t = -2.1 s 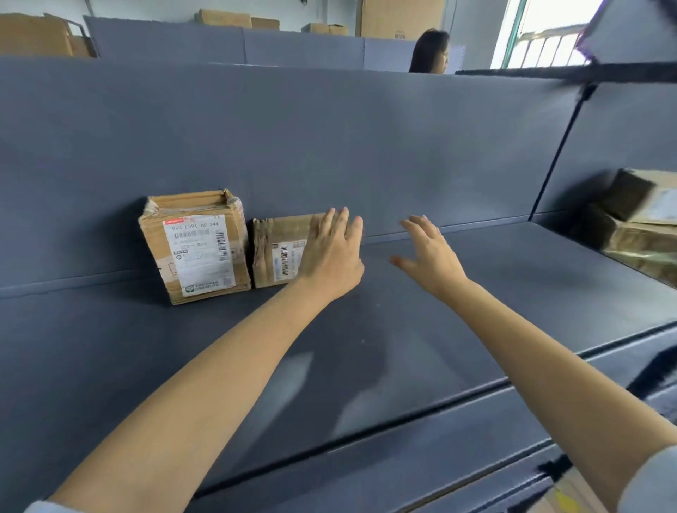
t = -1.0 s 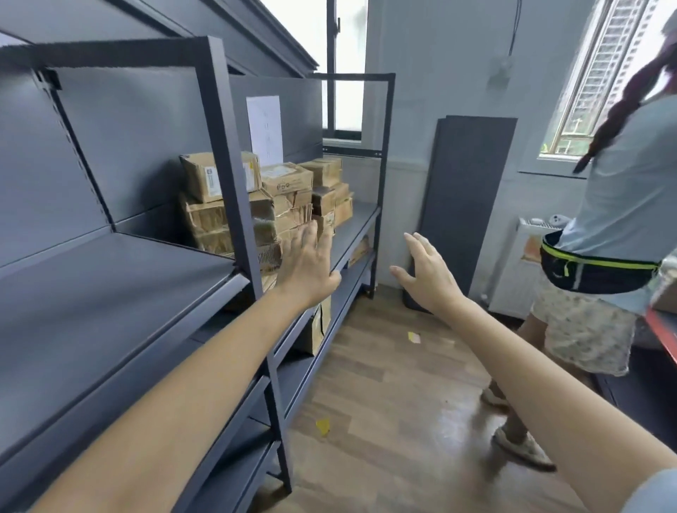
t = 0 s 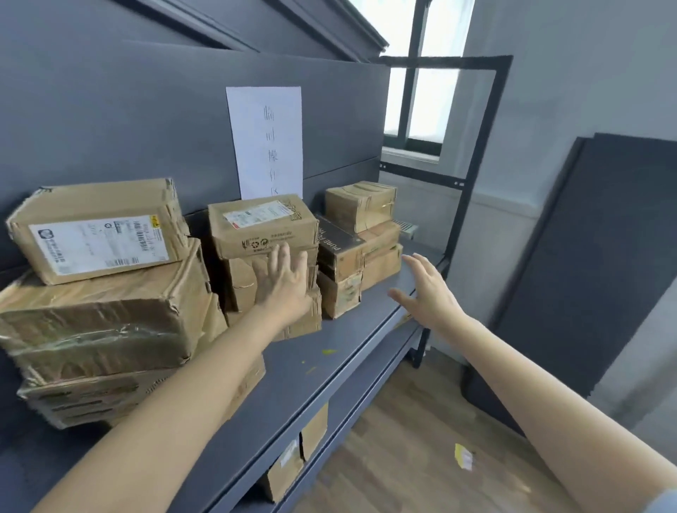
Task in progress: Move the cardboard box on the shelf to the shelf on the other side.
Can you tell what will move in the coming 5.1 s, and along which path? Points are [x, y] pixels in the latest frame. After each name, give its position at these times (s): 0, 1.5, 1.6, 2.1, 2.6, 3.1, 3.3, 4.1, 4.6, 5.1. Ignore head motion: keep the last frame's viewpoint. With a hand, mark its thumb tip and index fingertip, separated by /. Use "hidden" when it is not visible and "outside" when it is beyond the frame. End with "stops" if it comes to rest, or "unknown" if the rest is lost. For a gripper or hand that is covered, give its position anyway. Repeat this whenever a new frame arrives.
flat cardboard box printed Made in China: [262, 225] [268, 166] [263, 159] [112, 181] outside outside outside hidden hidden hidden
cardboard box with white and yellow label: [100, 230] [100, 230] [100, 230] [100, 230] [114, 232] [121, 218] [136, 201] [25, 421] outside hidden
left hand: [310, 289]/[301, 246] [262, 219]/[251, 167] [258, 214]/[248, 158] [150, 254]/[118, 175] outside [14, 354]/outside [66, 342]/[0, 253] unknown
right hand: [388, 287]/[403, 252] [305, 165]/[296, 168] [294, 177]/[287, 178] [244, 204]/[233, 186] [149, 230]/[135, 164] [164, 217]/[140, 180] [185, 203]/[155, 166] [155, 368]/[60, 328] outside unknown

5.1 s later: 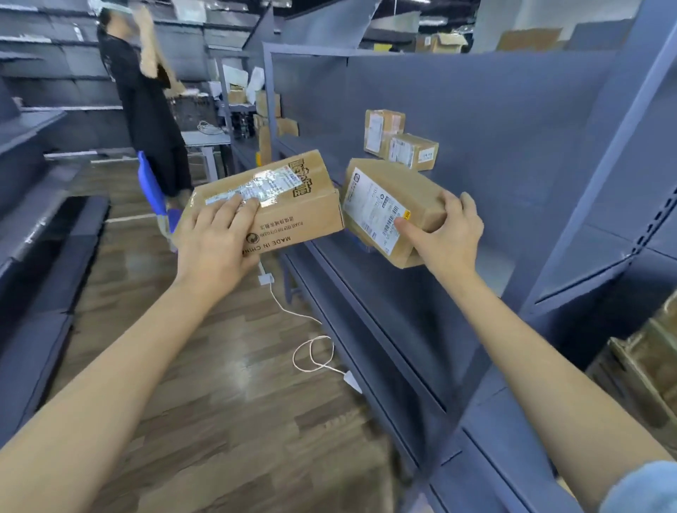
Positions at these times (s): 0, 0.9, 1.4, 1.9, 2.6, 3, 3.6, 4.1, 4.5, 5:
flat cardboard box printed Made in China: [270, 205] [324, 156] [343, 147] [360, 152] [358, 151] [354, 154] [354, 161] [346, 151] [356, 150] [375, 156]
cardboard box with white and yellow label: [394, 212] [432, 163] [443, 178] [451, 184] stops
small worn cardboard box with white label: [413, 151] [413, 151] [413, 151] [413, 151] [413, 151] [413, 151] [409, 152] [420, 158] [435, 132] [428, 131]
left hand: [245, 264]/[248, 205] [307, 186]/[317, 152] [323, 175]/[337, 142] [342, 163]/[356, 143] [351, 133]/[358, 131] [346, 136]/[350, 137] [347, 140]/[359, 133] [319, 150]/[352, 141] [332, 150]/[358, 144] [356, 155]/[374, 144]
right hand: [395, 218]/[441, 190] [412, 157]/[453, 151] [411, 171]/[451, 157] [377, 149]/[374, 150] [365, 147]/[365, 146] [362, 149]/[362, 148] [398, 149]/[413, 148] [403, 160]/[426, 141] [414, 138]/[440, 120] [406, 136]/[433, 113]

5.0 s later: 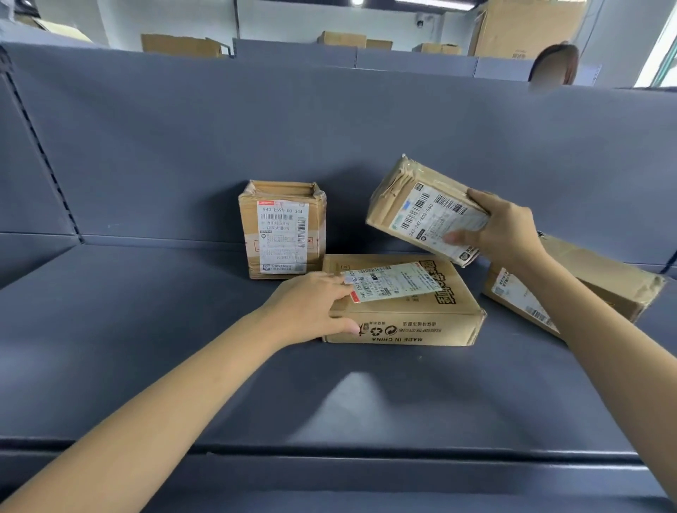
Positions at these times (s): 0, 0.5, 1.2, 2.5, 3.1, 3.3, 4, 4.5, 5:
flat cardboard box printed Made in China: [400, 299] [399, 283] [403, 283] [379, 279] stops
cardboard box with white and yellow label: [577, 288] [577, 288] [577, 288] [577, 288] [577, 288] [577, 288] [568, 292] [548, 287] [532, 280]
small worn cardboard box with white label: [432, 212] [446, 221] [465, 213] [389, 224] [379, 223] [366, 223] stops
left hand: [366, 321]/[362, 273] [346, 295]/[357, 270] [374, 303]/[372, 268] [251, 240]/[220, 207] [235, 264]/[251, 236] [238, 263]/[249, 236] [257, 236]/[221, 177] [344, 244]/[357, 202] [396, 275]/[409, 259]
right hand: [444, 238]/[468, 186] [453, 245]/[479, 201] [466, 239]/[502, 196] [415, 240]/[447, 239] [391, 250]/[416, 244] [391, 256]/[413, 226] [503, 254]/[544, 225] [526, 299]/[525, 248] [520, 307]/[522, 246]

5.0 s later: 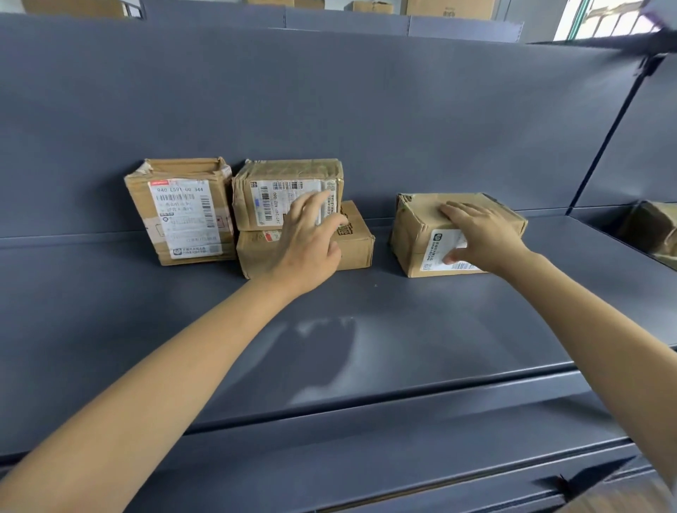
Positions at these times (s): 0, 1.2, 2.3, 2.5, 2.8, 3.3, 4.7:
cardboard box with white and yellow label: [455, 234] [410, 217] hidden hidden hidden hidden hidden
left hand: [324, 244]/[335, 226] [362, 253]/[368, 246] outside outside outside outside outside
right hand: [443, 260]/[441, 203] [439, 248]/[455, 201] outside outside outside outside outside

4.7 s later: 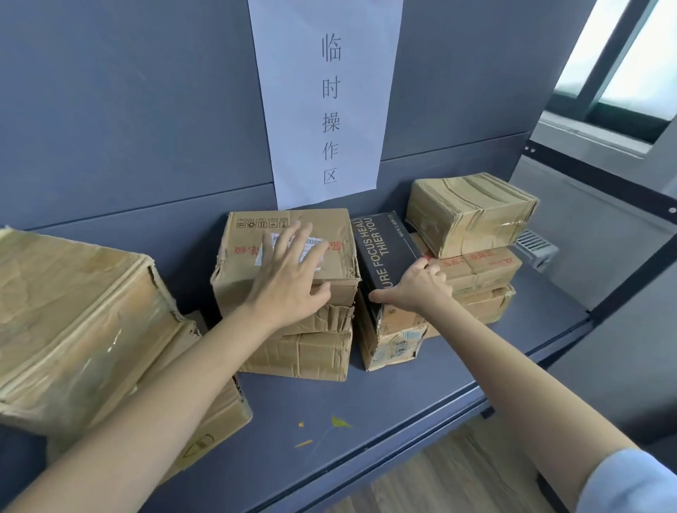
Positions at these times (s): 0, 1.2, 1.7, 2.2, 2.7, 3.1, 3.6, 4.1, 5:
black box with Pure Focus lettering: [387, 264] [470, 284] [479, 287] [470, 292] [381, 280] [140, 434] outside hidden outside
cardboard box with green and blue pattern: [389, 341] [384, 293] [389, 325] [413, 375] outside hidden hidden hidden hidden
left hand: [325, 282]/[319, 251] [433, 312]/[373, 292] [429, 359]/[373, 318] [469, 426]/[384, 366] outside unknown
right hand: [368, 296]/[426, 255] [514, 341]/[530, 278] [498, 344]/[541, 289] [505, 369]/[550, 301] [468, 451]/[507, 312] outside/[266, 488] unknown

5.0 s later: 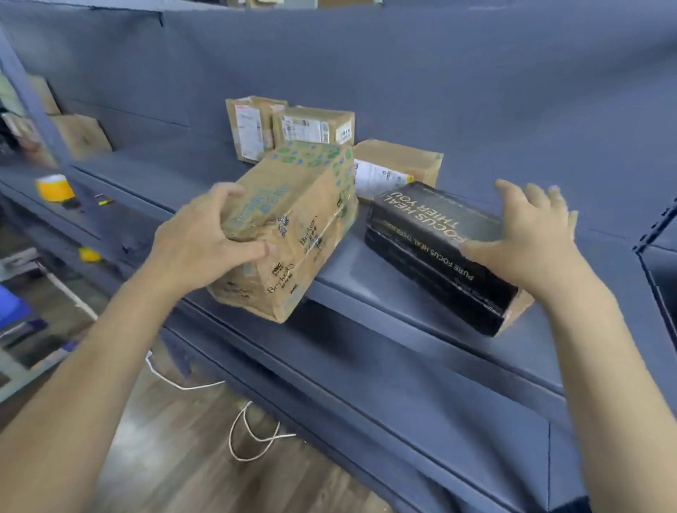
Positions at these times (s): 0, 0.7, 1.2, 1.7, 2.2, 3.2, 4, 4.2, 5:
black box with Pure Focus lettering: [450, 252] [476, 255] stops
cardboard box with green and blue pattern: [286, 225] [236, 192] [168, 141] [191, 144] [164, 154] [150, 128] [173, 148] [171, 145] [201, 144]
left hand: [275, 246]/[250, 188] [169, 165]/[155, 127] [92, 92]/[123, 100] [157, 125]/[159, 115] [123, 131]/[153, 116] [127, 89]/[134, 77] [147, 128]/[147, 106] [146, 138]/[144, 110] [183, 141]/[179, 119]
right hand: [460, 241]/[494, 180] [303, 151]/[289, 163] [237, 152]/[249, 132] [242, 141]/[236, 128] [194, 167]/[228, 135] [183, 165]/[219, 139] [211, 190]/[229, 153] [209, 190]/[225, 147] [228, 172]/[242, 133]

